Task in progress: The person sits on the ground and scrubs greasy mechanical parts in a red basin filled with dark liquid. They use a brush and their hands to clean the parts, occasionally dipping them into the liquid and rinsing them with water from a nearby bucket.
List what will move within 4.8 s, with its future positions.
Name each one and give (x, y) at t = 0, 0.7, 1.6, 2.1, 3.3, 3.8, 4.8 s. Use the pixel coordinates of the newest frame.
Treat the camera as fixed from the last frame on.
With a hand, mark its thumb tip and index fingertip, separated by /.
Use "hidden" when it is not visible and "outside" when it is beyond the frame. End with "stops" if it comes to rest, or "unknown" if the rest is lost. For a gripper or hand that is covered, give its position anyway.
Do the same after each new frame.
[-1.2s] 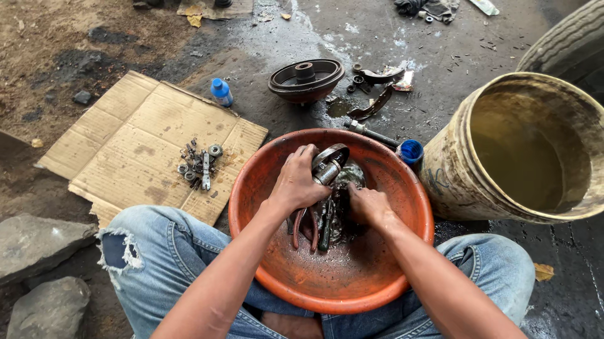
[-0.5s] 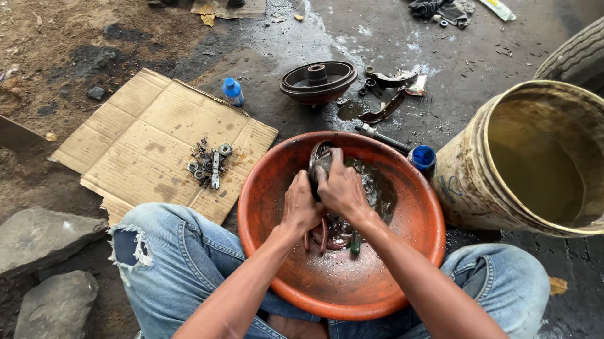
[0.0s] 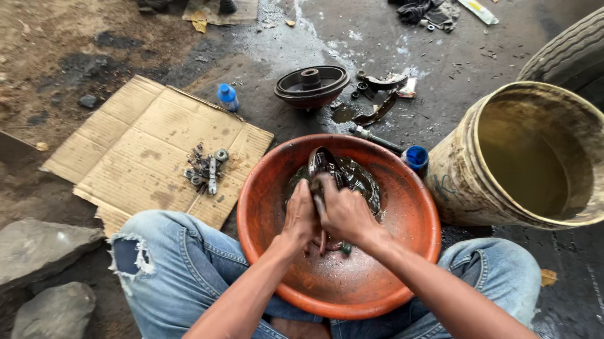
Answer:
round black metal brake backing plate: (323, 172) (325, 186) (343, 180) (337, 193) (329, 208) (320, 208) (328, 197)
small dark scrubbing pad: (318, 186) hidden (357, 198) (342, 194) (351, 198) (334, 194) (330, 217)
left hand: (324, 202)/(316, 189) (319, 191)/(301, 156) (324, 194)/(320, 172) (341, 202)/(330, 170) (304, 203)/(323, 184) (296, 166)/(294, 164) (297, 191)/(298, 194)
right hand: (321, 194)/(322, 183) (364, 199)/(369, 183) (367, 196)/(365, 196) (342, 191)/(338, 177) (362, 209)/(358, 196) (331, 197)/(332, 186) (335, 217)/(329, 210)

